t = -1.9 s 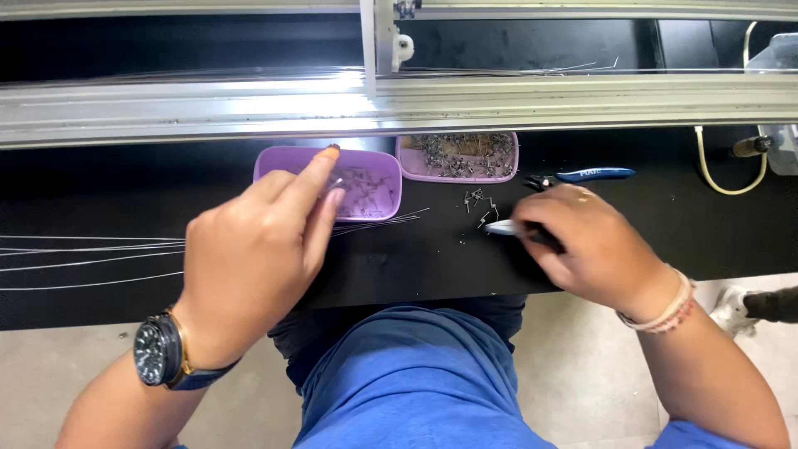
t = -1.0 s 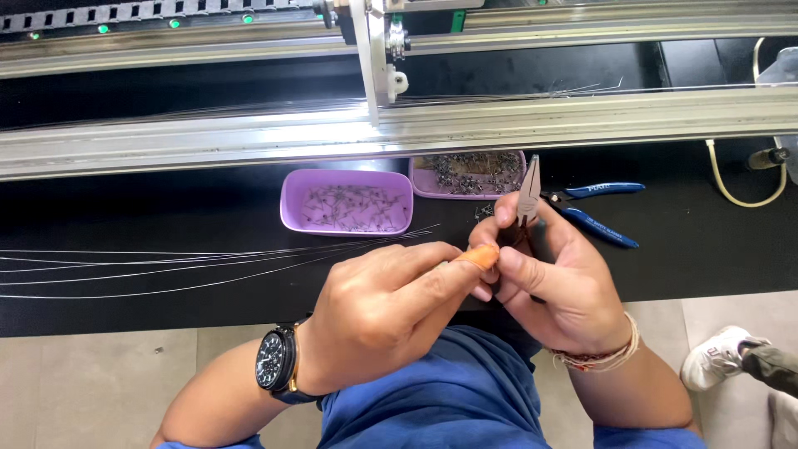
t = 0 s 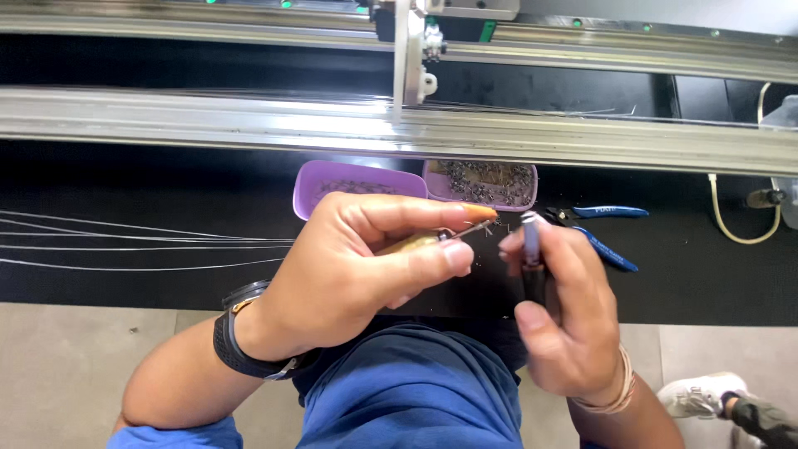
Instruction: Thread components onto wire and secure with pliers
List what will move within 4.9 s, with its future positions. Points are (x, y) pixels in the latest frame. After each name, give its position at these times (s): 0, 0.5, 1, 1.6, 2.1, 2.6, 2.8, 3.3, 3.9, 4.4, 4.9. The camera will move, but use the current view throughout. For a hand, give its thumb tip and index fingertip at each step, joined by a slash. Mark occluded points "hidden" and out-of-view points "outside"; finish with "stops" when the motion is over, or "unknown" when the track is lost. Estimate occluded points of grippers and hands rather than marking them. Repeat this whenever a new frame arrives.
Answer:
flat-nose pliers with dark handles: (532, 264) (514, 276) (513, 288) (512, 290) (509, 291) (507, 291) (516, 289) (504, 302) (557, 307) (509, 317) (497, 333)
wooden-handled awl: (418, 243) (407, 250) (412, 255) (405, 263) (425, 242) (405, 267) (404, 260) (400, 262) (384, 276) hidden hidden
small coiled wire component: (487, 226) (493, 228) (487, 236) (483, 245) (474, 213) (479, 243) (479, 238) (476, 246) (448, 271) (413, 333) (419, 347)
left hand: (464, 256)/(487, 218) (457, 262)/(477, 223) (462, 269)/(477, 231) (458, 275)/(473, 241) (449, 259)/(469, 230) (463, 276)/(464, 186) (456, 270)/(471, 232) (463, 267)/(467, 246) (453, 289)/(444, 261) (418, 347)/(417, 315) (411, 365)/(420, 333)
right hand: (528, 306)/(537, 226) (513, 309)/(523, 241) (521, 318)/(506, 245) (519, 324)/(511, 255) (510, 325)/(517, 252) (514, 325)/(505, 255) (523, 338)/(506, 247) (510, 332)/(503, 263) (553, 331)/(547, 271) (525, 335)/(487, 314) (513, 312)/(468, 322)

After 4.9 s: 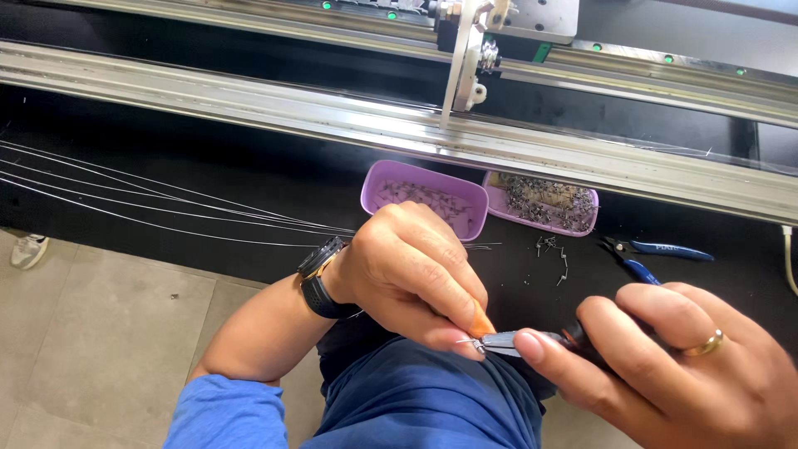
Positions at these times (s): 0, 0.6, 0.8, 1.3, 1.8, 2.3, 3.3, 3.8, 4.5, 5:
flat-nose pliers with dark handles: (555, 345) (564, 343) (569, 342) (588, 311) (578, 314) (686, 275) (649, 340) (631, 340) (670, 262) (580, 292)
wooden-handled awl: hidden hidden hidden (454, 244) (467, 258) (469, 242) hidden hidden hidden hidden
blue-handled flush cutters: (642, 257) (642, 257) (642, 257) (642, 257) (642, 257) (655, 263) (685, 294) (678, 295) (678, 240) (694, 239)
small coiled wire component: (476, 343) (503, 300) (512, 285) (536, 245) (549, 266) (539, 244) hidden hidden hidden hidden
left hand: (472, 357)/(483, 329) (470, 350)/(478, 323) (490, 324)/(495, 298) (524, 265)/(532, 240) (534, 280)/(548, 256) (529, 258)/(542, 243) (568, 290)/(573, 275) (561, 294)/(569, 278) (460, 194)/(468, 183) (465, 243)/(477, 210)
right hand: (573, 328)/(527, 329) (567, 376)/(553, 333) (573, 370)/(569, 322) (581, 337)/(597, 273) (567, 334)/(582, 275) (638, 298)/(686, 269) (665, 316)/(668, 311) (660, 305)/(647, 307) (652, 268)/(678, 254) (605, 285)/(575, 282)

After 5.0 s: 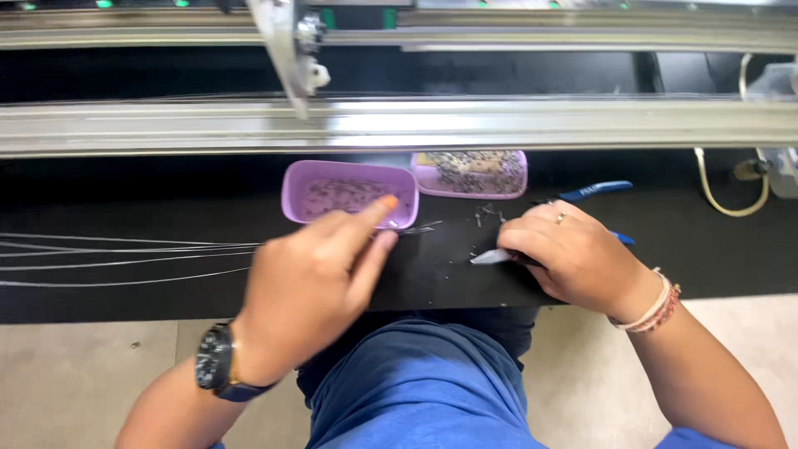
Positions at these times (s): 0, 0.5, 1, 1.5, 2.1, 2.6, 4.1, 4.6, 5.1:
flat-nose pliers with dark handles: (514, 256) (526, 245) (551, 229) (540, 255) (568, 265) (501, 253) (509, 293) (502, 287) (500, 287)
wooden-handled awl: hidden (403, 279) (440, 273) (439, 279) (428, 270) (397, 242) (396, 273) (420, 251) (401, 274)
small coiled wire component: hidden hidden (503, 253) (495, 262) (487, 256) (472, 215) (482, 251) (466, 220) (475, 244)
left hand: (386, 238)/(392, 201) (437, 291)/(445, 241) (478, 283)/(484, 211) (479, 289)/(481, 210) (475, 281)/(490, 247) (448, 248)/(469, 207) (450, 286)/(464, 246) (424, 278)/(462, 243) (456, 279)/(463, 213)
right hand: (534, 243)/(507, 247) (521, 242)/(509, 237) (517, 247)/(511, 229) (510, 262)/(508, 245) (519, 258)/(545, 235) (489, 286)/(512, 223) (520, 328)/(505, 257) (493, 314)/(513, 253) (497, 314)/(509, 257)

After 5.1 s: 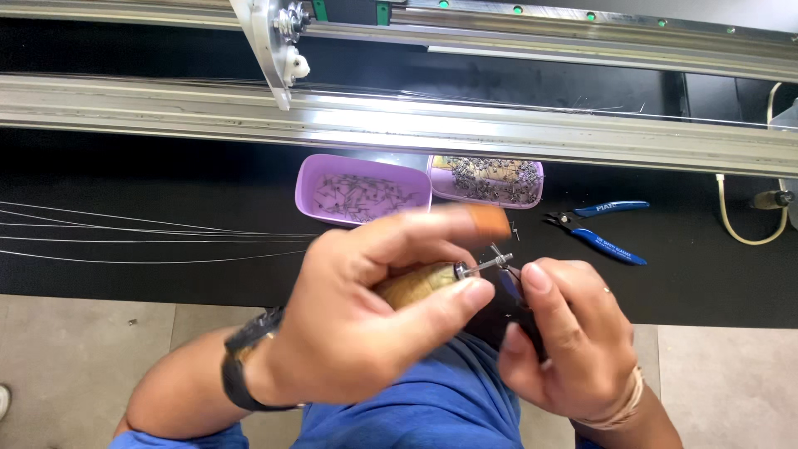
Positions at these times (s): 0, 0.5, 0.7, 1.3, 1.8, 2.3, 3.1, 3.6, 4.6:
flat-nose pliers with dark handles: (520, 303) (534, 314) (526, 313) (603, 334) (548, 363) (540, 370) (576, 279) (536, 283) (630, 276)
wooden-handled awl: (424, 283) (423, 277) (425, 282) (429, 301) hidden hidden (415, 230) (425, 257) (461, 237)
blue-handled flush cutters: (590, 223) (590, 223) (590, 223) (590, 223) (590, 223) (590, 223) (590, 223) (590, 223) (587, 267)
small coiled wire component: (500, 258) (499, 263) (502, 266) (502, 291) (447, 387) (450, 388) (482, 219) (504, 237) (486, 192)
left hand: (481, 294)/(492, 226) (476, 295)/(488, 262) (483, 294)/(495, 267) (501, 319)/(496, 285) (449, 399)/(457, 365) (448, 405)/(457, 374) (478, 239)/(484, 209) (484, 273)/(505, 234) (491, 237)/(483, 189)
right hand: (514, 330)/(533, 274) (537, 357)/(532, 274) (532, 348)/(528, 276) (605, 372)/(593, 295) (574, 373)/(519, 362) (538, 360)/(503, 368) (568, 312)/(578, 234) (537, 321)/(533, 244) (604, 302)/(607, 271)

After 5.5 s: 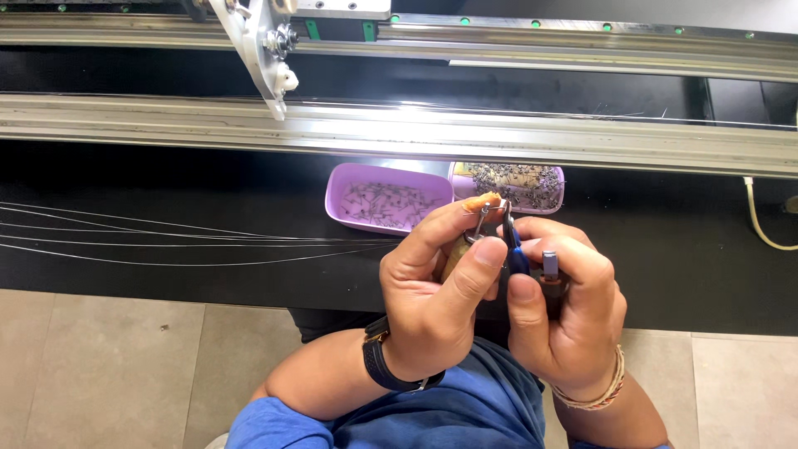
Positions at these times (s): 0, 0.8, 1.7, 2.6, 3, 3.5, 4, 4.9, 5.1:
flat-nose pliers with dark handles: (550, 272) (648, 232) (626, 229) (602, 235) (599, 243) (593, 253) (555, 276) (545, 302) (542, 302)
wooden-handled awl: (461, 252) (355, 219) (480, 302) (500, 274) (483, 269) (462, 263) (441, 258) (431, 268) (440, 272)
blue-handled flush cutters: (515, 249) (624, 230) (634, 222) stops
small coiled wire component: hidden hidden (570, 256) hidden hidden hidden (507, 239) (501, 254) (516, 258)
left hand: (491, 252)/(484, 214) (374, 214)/(378, 165) (524, 305)/(531, 268) (509, 280)/(551, 257) (512, 277)/(541, 256) (506, 283)/(538, 264) (488, 268)/(507, 232) (478, 284)/(490, 251) (487, 288)/(498, 257)
right hand: (522, 282)/(537, 249) (622, 239)/(655, 222) (587, 257)/(600, 228) (564, 255)/(577, 235) (554, 263)/(572, 240) (547, 273)/(570, 247) (550, 311)/(552, 234) (551, 337)/(540, 262) (548, 337)/(537, 265)

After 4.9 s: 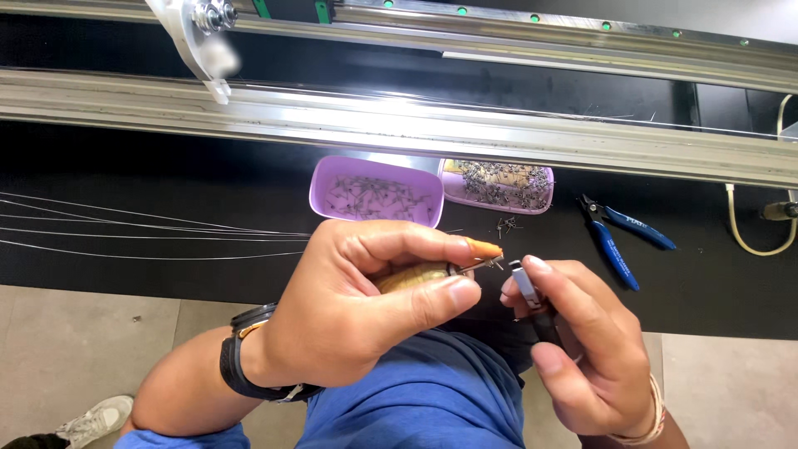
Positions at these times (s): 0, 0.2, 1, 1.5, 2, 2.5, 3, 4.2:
flat-nose pliers with dark handles: (537, 309) (534, 309) (530, 300) (544, 319) (529, 313) (577, 320) (531, 325) (572, 250)
wooden-handled awl: (421, 276) (432, 279) (454, 264) (432, 284) (428, 278) (428, 281) hidden hidden
small coiled wire component: (495, 262) (510, 265) (499, 235) (505, 268) (501, 267) (497, 283) (433, 333) hidden
left hand: (470, 294)/(484, 259) (479, 298)/(492, 265) (459, 294)/(497, 259) (481, 300)/(498, 267) (492, 290)/(494, 263) (496, 306)/(490, 270) (438, 347)/(446, 317) (368, 205)/(381, 171)
right hand: (543, 346)/(534, 268) (540, 345)/(531, 272) (520, 328)/(542, 270) (568, 357)/(531, 279) (534, 347)/(527, 278) (579, 352)/(567, 280) (559, 329)/(510, 322) (559, 251)/(559, 244)

